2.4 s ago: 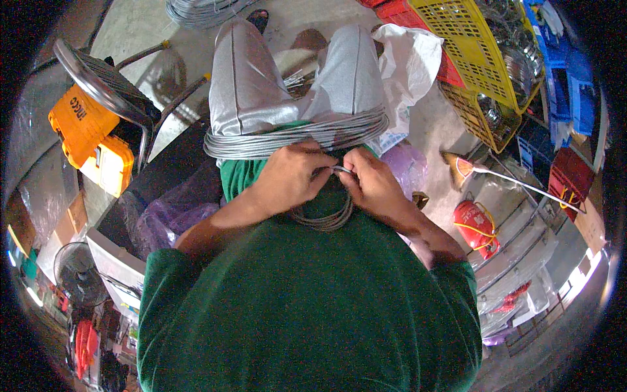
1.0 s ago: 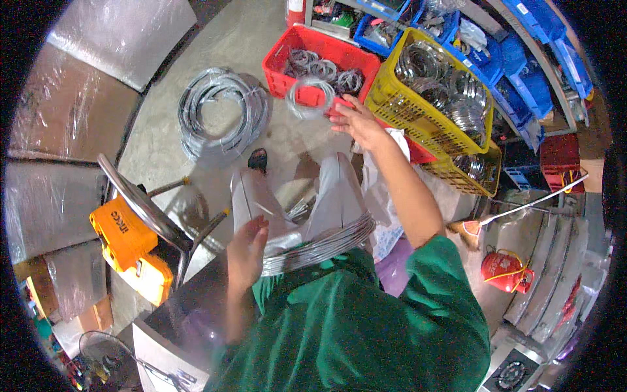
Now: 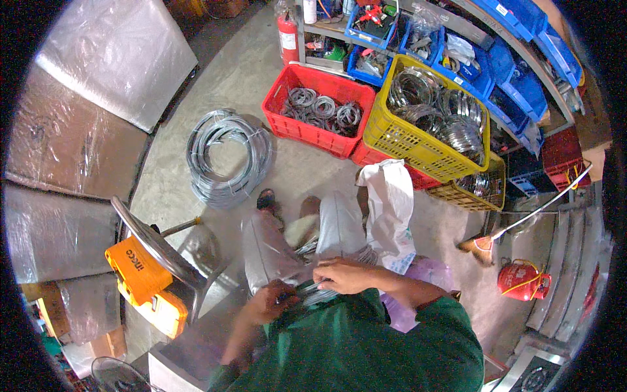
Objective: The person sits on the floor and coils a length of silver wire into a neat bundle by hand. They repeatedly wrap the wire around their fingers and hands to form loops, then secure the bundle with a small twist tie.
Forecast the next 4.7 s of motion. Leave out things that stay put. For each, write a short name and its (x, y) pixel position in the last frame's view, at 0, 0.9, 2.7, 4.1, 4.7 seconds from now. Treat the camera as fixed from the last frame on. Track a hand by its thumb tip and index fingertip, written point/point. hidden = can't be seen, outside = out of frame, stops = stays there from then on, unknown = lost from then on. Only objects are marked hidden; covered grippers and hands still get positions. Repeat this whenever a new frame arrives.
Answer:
length of silver wire: (306, 288) (304, 254) (157, 191) (275, 234) (275, 245)
left hand: (296, 301)/(295, 293) (258, 277)/(257, 274) (186, 237)/(193, 241) (258, 241)/(248, 214) (269, 245)/(259, 222)
right hand: (320, 288)/(321, 280) (368, 227)/(367, 223) outside (297, 246)/(296, 236) (293, 260)/(289, 262)

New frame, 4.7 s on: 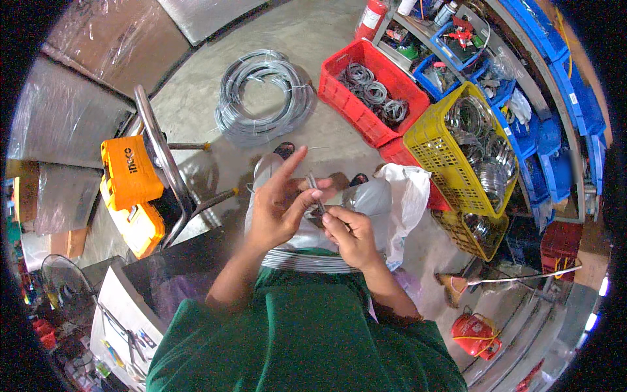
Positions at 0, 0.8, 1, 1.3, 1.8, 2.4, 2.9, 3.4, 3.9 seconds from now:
length of silver wire: (315, 194) (316, 209) (286, 136) (298, 150) (286, 147) (276, 165) (231, 127) (268, 117) (241, 129)
left hand: (313, 191)/(312, 163) (275, 205)/(274, 213) (304, 158)/(307, 170) (324, 152)/(313, 132) (293, 181)/(304, 169) (308, 174)/(304, 206) (139, 133)/(161, 212) (309, 157)/(280, 166) (286, 130)/(279, 167)
right hand: (325, 217)/(318, 219) (333, 210)/(325, 197) (335, 162)/(318, 160) (305, 185)/(302, 179) (331, 205)/(332, 203) (337, 172)/(336, 154) (295, 143)/(282, 139) (288, 202)/(291, 202) (317, 179)/(310, 168)

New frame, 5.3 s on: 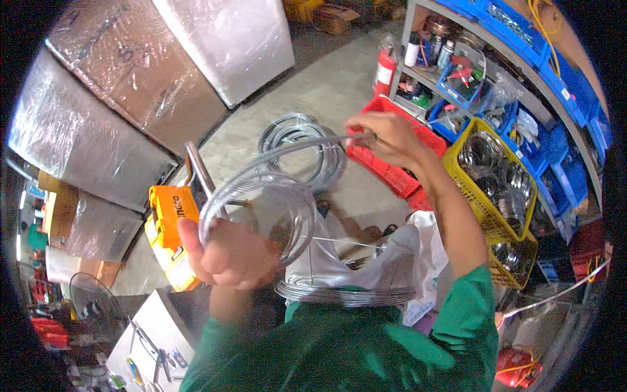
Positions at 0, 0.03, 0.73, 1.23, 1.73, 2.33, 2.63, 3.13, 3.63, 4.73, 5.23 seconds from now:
length of silver wire: (260, 209) (257, 203) (301, 185) (307, 171) (308, 190) (203, 176) (145, 160) (299, 185) (304, 186) (339, 183) (206, 125)
left hand: (181, 209)/(212, 263) (182, 204)/(212, 259) (222, 180)/(244, 238) (239, 160)/(257, 212) (255, 174)/(262, 215) (139, 188)/(160, 225) (88, 207)/(102, 220) (242, 178)/(251, 211) (249, 175)/(257, 205) (272, 176)/(280, 222) (100, 177)/(120, 217)
right hand: (341, 149)/(339, 121) (342, 155)/(337, 128) (389, 146)/(307, 142) (314, 153)/(319, 158) (338, 132)/(346, 134) (402, 149)/(398, 150) (425, 188)/(421, 191) (370, 195)/(362, 204) (386, 303)/(374, 292) (340, 163)/(332, 142) (385, 157)/(384, 160)

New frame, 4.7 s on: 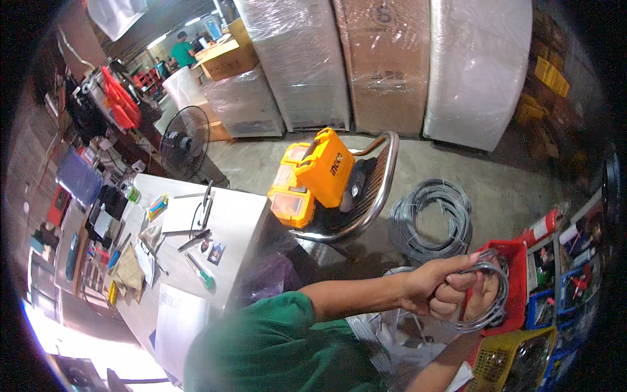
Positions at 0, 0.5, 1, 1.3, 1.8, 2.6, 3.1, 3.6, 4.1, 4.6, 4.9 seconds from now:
length of silver wire: (480, 291) (443, 155) (427, 174) (409, 148) (438, 279) (438, 277) (418, 214) (442, 254) (447, 284) stops
left hand: (470, 250)/(443, 281) (379, 106)/(370, 155) (379, 141)/(381, 172) (387, 119)/(368, 153) (434, 238)/(418, 265) (434, 251)/(418, 272) (403, 178)/(395, 205) (433, 221)/(419, 247) (443, 248)/(426, 270) (444, 251)/(426, 273) (444, 253)/(427, 273)
right hand: (485, 276)/(492, 256) (495, 297)/(491, 297) (478, 300)/(471, 297) (455, 305)/(447, 312) (466, 294)/(461, 290) (425, 301)/(423, 288) (457, 363)/(458, 363) (470, 333)/(464, 328) (463, 298)/(461, 292) (461, 312)/(451, 309) (442, 305)/(441, 293)

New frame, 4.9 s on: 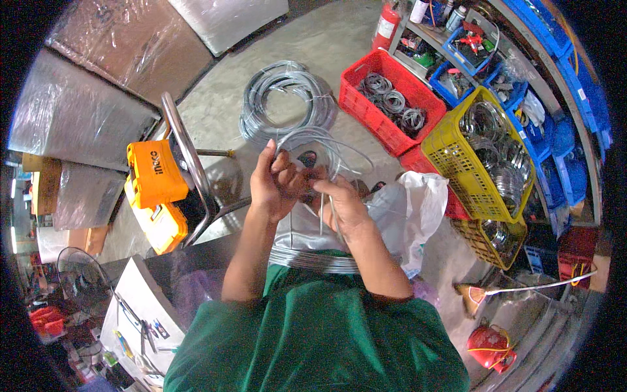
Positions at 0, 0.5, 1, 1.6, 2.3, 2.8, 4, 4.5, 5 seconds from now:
length of silver wire: (308, 160) (225, 118) (236, 97) (227, 62) (312, 124) (336, 145) (334, 175) (310, 184) (308, 187)
left hand: (266, 140)/(269, 173) (188, 114)/(193, 137) (200, 93)/(204, 114) (113, 65)/(114, 112) (252, 105)/(252, 146) (286, 118)/(284, 149) (299, 168)/(316, 186) (283, 169)/(299, 182) (276, 179)/(297, 178)
right hand: (318, 181)/(308, 171) (367, 241)/(364, 247) (345, 292)/(348, 288) (373, 154)/(369, 135) (348, 124)/(354, 107) (356, 157)/(342, 149) (430, 117)/(417, 104) (402, 79)/(382, 76) (464, 95)/(444, 84)

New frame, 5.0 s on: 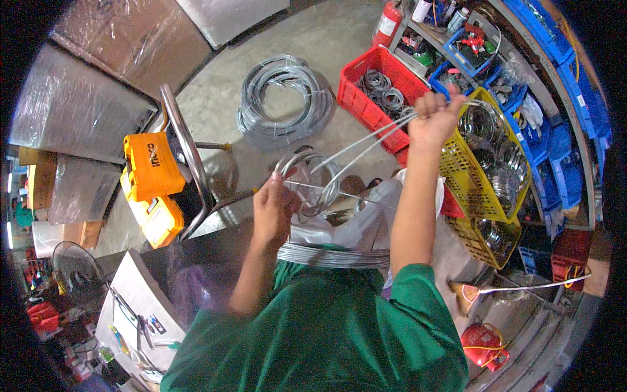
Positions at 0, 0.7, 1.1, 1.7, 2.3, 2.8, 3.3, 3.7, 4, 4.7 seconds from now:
length of silver wire: (308, 181) (329, 221) (340, 226) (339, 211) (338, 221) (340, 221) (343, 231) (346, 232) (349, 225) (342, 222)
left hand: (276, 173)/(297, 172) (312, 197)/(319, 211) (342, 214)/(331, 209) (333, 197)/(322, 200) (320, 206)/(319, 216) (325, 208)/(316, 211) (325, 204)/(333, 225) (330, 202)/(335, 226) (323, 196)/(327, 220) (335, 193)/(332, 221)
right hand: (465, 96)/(445, 84) (406, 65)/(377, 71) (436, 60)/(404, 62) (341, 159)/(330, 183) (381, 156)/(367, 185) (379, 158)/(363, 187) (359, 143)/(348, 180) (378, 138)/(359, 177) (405, 128)/(376, 154) (358, 201)/(365, 197)

